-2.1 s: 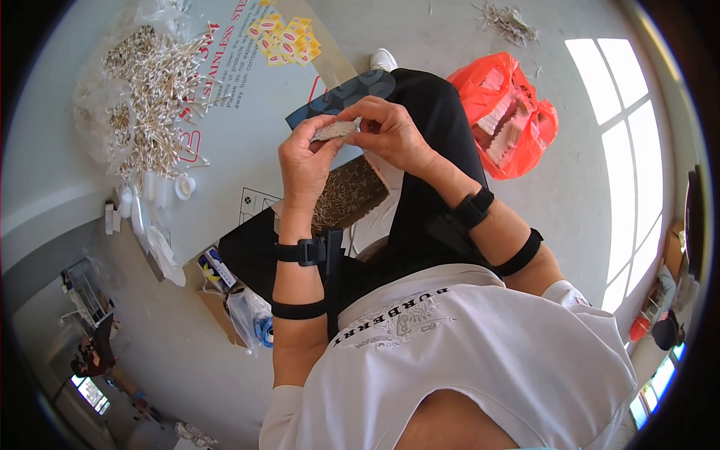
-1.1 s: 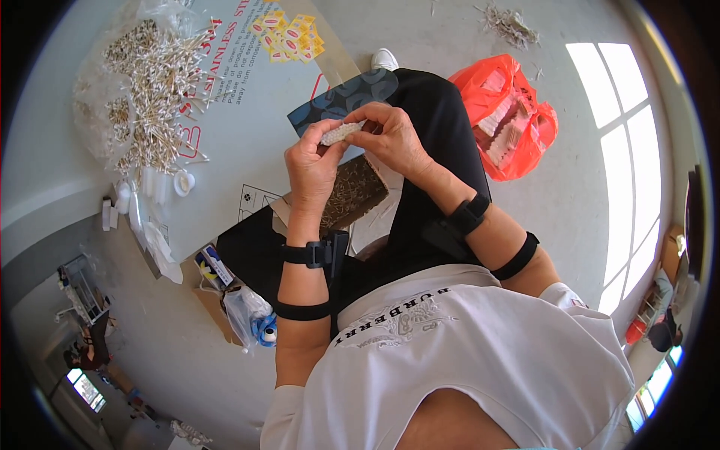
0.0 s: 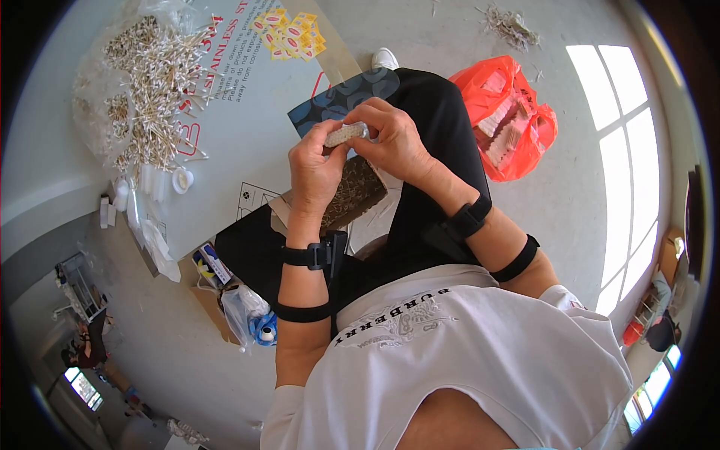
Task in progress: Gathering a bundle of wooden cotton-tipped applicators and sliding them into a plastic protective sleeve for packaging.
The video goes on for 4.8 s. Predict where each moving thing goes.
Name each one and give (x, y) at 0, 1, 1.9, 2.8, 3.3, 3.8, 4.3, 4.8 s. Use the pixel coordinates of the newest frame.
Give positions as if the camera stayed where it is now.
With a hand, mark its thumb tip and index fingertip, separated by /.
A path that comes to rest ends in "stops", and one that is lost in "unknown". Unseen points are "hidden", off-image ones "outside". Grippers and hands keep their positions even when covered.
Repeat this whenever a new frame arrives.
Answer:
clear plastic packet of cotton swabs: (345, 134) (343, 138) (345, 140) (345, 140) (346, 140) (338, 140) (332, 140) (328, 138)
left hand: (346, 140)/(340, 123) (340, 147)/(334, 134) (337, 148)/(332, 140) (389, 125)/(374, 83) (338, 98)/(317, 74) (364, 103)/(332, 75) (310, 131)/(299, 136) (344, 144)/(330, 130)
right hand: (354, 141)/(353, 125) (358, 143)/(353, 130) (358, 144)/(355, 134) (392, 113)/(388, 108) (390, 119)/(392, 107) (376, 130)/(378, 125) (355, 139)/(362, 120) (343, 153)/(344, 137)

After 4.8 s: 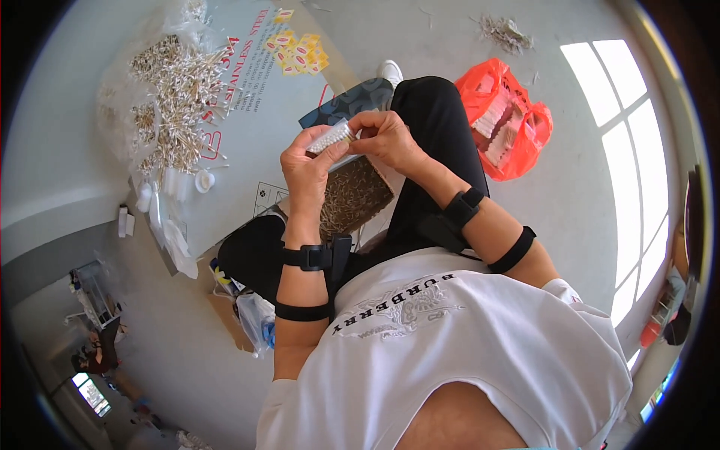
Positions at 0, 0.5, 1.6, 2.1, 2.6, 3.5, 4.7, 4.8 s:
clear plastic packet of cotton swabs: (332, 139) (323, 166) (339, 176) (322, 178) (325, 178) (333, 163) (335, 150) (336, 152)
left hand: (345, 143)/(334, 132) (339, 168)/(326, 160) (337, 192)/(332, 165) (335, 182)/(320, 170) (337, 184)/(321, 174) (336, 168)/(327, 157) (333, 158)/(329, 146) (337, 158)/(331, 146)
right hand: (346, 152)/(346, 139) (336, 174)/(332, 157) (333, 154)/(341, 158) (343, 170)/(334, 153) (346, 182)/(337, 169) (345, 169)/(335, 155) (348, 153)/(339, 140) (349, 154)/(340, 141)

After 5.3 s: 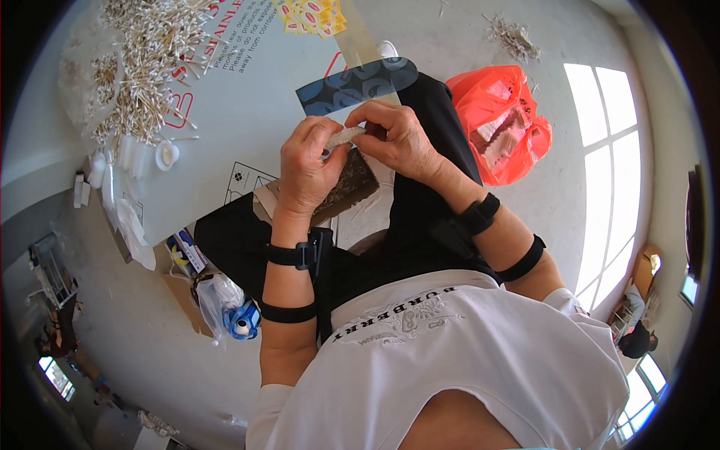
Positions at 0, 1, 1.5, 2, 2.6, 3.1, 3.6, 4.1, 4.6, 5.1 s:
right hand: (357, 142)/(353, 127) (353, 140)/(353, 129) (338, 142)/(351, 133) (361, 142)/(353, 125) (360, 145)/(353, 132) (361, 148)/(351, 134) (361, 147)/(353, 134) (360, 146)/(351, 132) stops

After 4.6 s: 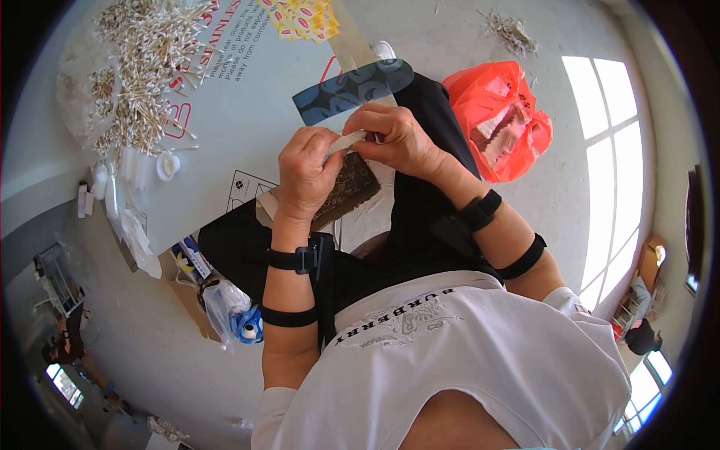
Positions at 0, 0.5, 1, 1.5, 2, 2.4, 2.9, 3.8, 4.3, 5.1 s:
clear plastic packet of cotton swabs: (347, 142) (345, 140) (343, 129) (339, 123) (336, 135) (339, 131) (339, 139) (338, 136) (337, 136) (333, 127)
left hand: (338, 150)/(335, 138) (336, 150)/(335, 134) (337, 145)/(331, 131) (335, 131)/(317, 119) (347, 140)/(331, 123) (345, 135)/(335, 118) (337, 141)/(334, 130) (338, 135)/(336, 129) (328, 143)/(329, 135) (331, 141)/(327, 135)
right hand: (359, 149)/(350, 134) (355, 148)/(346, 129) (345, 138)/(343, 123) (357, 103)/(347, 107) (364, 145)/(356, 89) (350, 135)/(343, 118) (355, 142)/(346, 128) (349, 142)/(342, 126) (351, 143)/(347, 131) (351, 139)/(351, 128)

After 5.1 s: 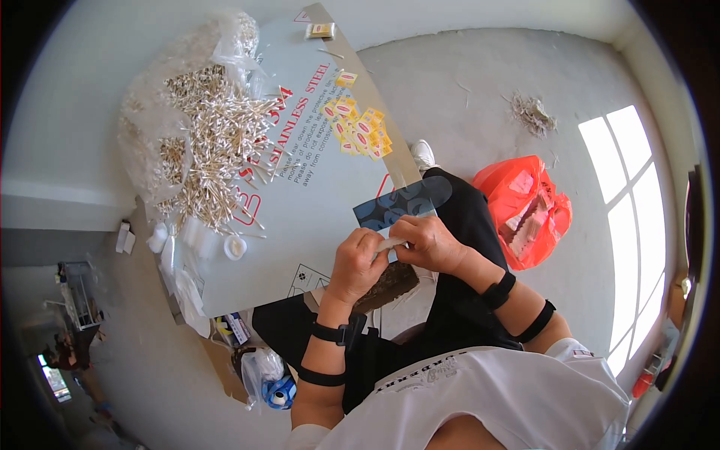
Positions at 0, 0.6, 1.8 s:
clear plastic packet of cotton swabs: (389, 244) (291, 87) (270, 97)
left hand: (383, 247)/(380, 243) (337, 242)/(330, 233) (207, 278)/(202, 275)
right hand: (399, 247)/(400, 239) (313, 77)/(318, 82) (272, 184)/(276, 183)

